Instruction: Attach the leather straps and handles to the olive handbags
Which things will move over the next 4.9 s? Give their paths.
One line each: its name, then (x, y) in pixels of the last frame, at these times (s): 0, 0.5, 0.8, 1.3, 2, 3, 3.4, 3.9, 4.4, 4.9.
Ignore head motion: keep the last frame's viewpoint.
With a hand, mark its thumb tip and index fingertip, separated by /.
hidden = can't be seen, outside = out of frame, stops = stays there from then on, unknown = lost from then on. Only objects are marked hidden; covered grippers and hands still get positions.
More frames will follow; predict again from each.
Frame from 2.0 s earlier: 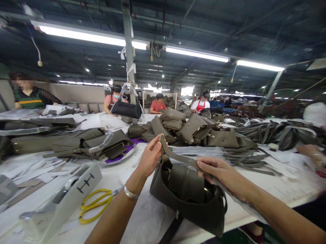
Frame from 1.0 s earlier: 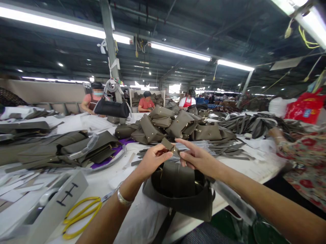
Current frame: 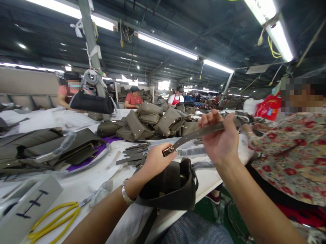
olive leather handbag: (167, 184) (170, 185) (170, 188) (172, 188) (169, 189) (167, 191) (167, 192) (168, 189) (163, 189) (163, 192)
plastic-wrapped olive leather strap: (196, 146) (207, 154) (205, 157) (207, 152) (203, 155) (208, 163) (200, 162) (208, 155) (209, 153) (198, 152)
left hand: (176, 153)/(178, 148) (175, 155)/(178, 147) (177, 157)/(177, 148) (178, 157)/(182, 153) (178, 162)/(180, 150) (165, 163)/(165, 154) (165, 163)/(162, 152) (167, 165)/(166, 154) (156, 161)/(157, 155) (149, 155)/(149, 148)
right hand: (232, 111)/(210, 110) (183, 146)/(179, 146) (189, 147)/(184, 147) (194, 150)/(189, 150) (194, 153)/(188, 152) (252, 123)/(228, 117) (186, 154)/(193, 166) (163, 156)/(170, 155) (164, 167)/(168, 160) (158, 159)/(158, 160)

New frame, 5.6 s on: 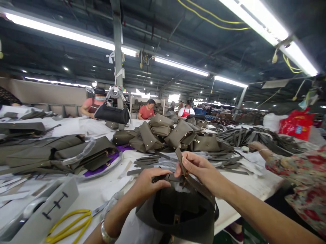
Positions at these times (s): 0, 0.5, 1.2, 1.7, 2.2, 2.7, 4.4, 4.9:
olive leather handbag: (178, 212) (186, 217) (188, 225) (197, 230) (196, 233) (200, 231) (192, 225) (191, 223)
plastic-wrapped olive leather strap: (196, 184) (203, 185) (197, 196) (205, 204) (220, 179) (218, 177) (211, 171) (209, 169)
left hand: (172, 183)/(175, 176) (187, 190)/(188, 182) (182, 195)/(179, 185) (188, 205)/(187, 196) (183, 202)/(181, 194) (183, 203)/(179, 195) (168, 196)/(161, 186) (167, 193)/(159, 203)
right hand: (183, 159)/(182, 170) (195, 162)/(198, 175) (190, 179)/(193, 190) (195, 194)/(200, 202) (187, 194)/(183, 196) (183, 190)/(174, 184) (178, 198)/(176, 191) (174, 194)/(173, 192)

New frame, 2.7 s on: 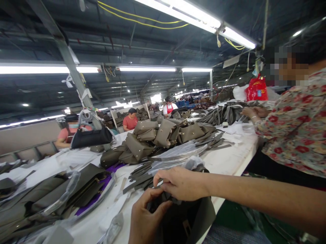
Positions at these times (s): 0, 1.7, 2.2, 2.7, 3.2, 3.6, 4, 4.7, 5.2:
olive leather handbag: (186, 218) (180, 216) (178, 215) (174, 218) (163, 203) (172, 199) (174, 198) (179, 199) (181, 197)
plastic-wrapped olive leather strap: (193, 163) (188, 160) (185, 159) (175, 155) (178, 150) (177, 155) (179, 149) (186, 141) (192, 138)
left hand: (168, 200)/(166, 194) (152, 200)/(148, 193) (150, 198)/(149, 210) (113, 225)/outside (133, 189)/(136, 183) (158, 180)/(159, 185) (152, 178)/(156, 186) (169, 172)/(172, 182) (167, 183)/(165, 174)
right hand: (165, 188)/(156, 186) (163, 198)/(160, 192) (158, 196)/(157, 194) (163, 190)/(160, 183) (158, 171)/(142, 166) (176, 168)/(174, 177) (168, 154)/(169, 169) (172, 144)/(165, 149) (181, 135)/(180, 135)

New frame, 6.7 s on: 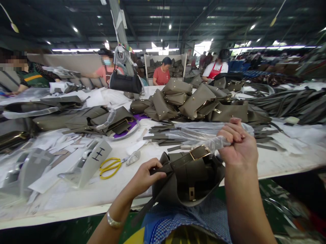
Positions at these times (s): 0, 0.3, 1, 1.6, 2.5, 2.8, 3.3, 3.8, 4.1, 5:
olive leather handbag: (188, 180) (187, 177) (192, 183) (201, 180) (193, 180) (194, 175) (197, 159) (199, 155) stops
plastic-wrapped olive leather strap: (232, 134) (231, 135) (238, 129) (239, 131) (229, 132) (195, 119) (171, 113) (170, 115) (172, 115) (175, 114)
left hand: (165, 172)/(160, 172) (164, 162)/(166, 154) (194, 154)/(195, 152) (190, 150)/(192, 145) (175, 162)/(175, 157) (173, 140)/(172, 143) (190, 143)/(188, 143) (192, 159)/(188, 155) (194, 157)/(189, 156) (198, 159)/(195, 153)
right hand: (233, 121)/(245, 120) (236, 119)/(245, 119) (223, 135)/(205, 131) (187, 161)/(181, 150) (181, 184)/(180, 177) (205, 170)/(198, 169) (206, 154)/(203, 152) (197, 169)/(197, 169) (199, 165)/(198, 167) (200, 166)/(200, 163)

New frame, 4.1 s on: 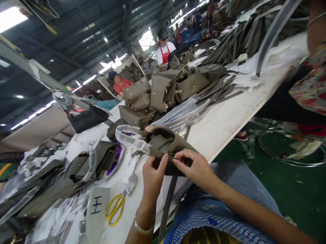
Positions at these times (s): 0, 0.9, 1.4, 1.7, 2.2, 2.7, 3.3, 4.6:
white-handled awl: hidden hidden hidden hidden hidden (187, 129) (205, 126) (192, 162)
left hand: (167, 156)/(166, 156) (172, 155)/(170, 149) (172, 156)/(169, 150) (173, 157)/(168, 150) (172, 159)/(167, 153) (170, 160)/(166, 153) (170, 159)/(168, 153) (170, 158)/(169, 151)
right hand: (175, 160)/(175, 162) (178, 158)/(178, 156) (178, 159)/(178, 158) (177, 160)/(177, 158) (178, 135)/(178, 136) (184, 131)/(184, 128) (199, 127)/(201, 127) (180, 164)/(179, 163)

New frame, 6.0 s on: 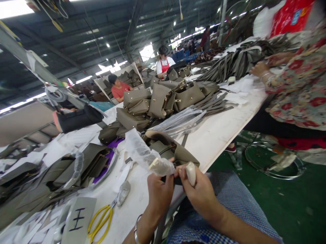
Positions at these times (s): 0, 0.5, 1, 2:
plastic-wrapped olive leather strap: (131, 140) (122, 131) stops
white-handled awl: (191, 173) (203, 172) (198, 173) hidden
left hand: (171, 170)/(174, 162) (171, 161)/(172, 160) (170, 162)/(170, 172) (168, 160)/(171, 160)
right hand: (180, 169)/(179, 173) (189, 172)/(190, 175) (187, 173)/(184, 176) unknown

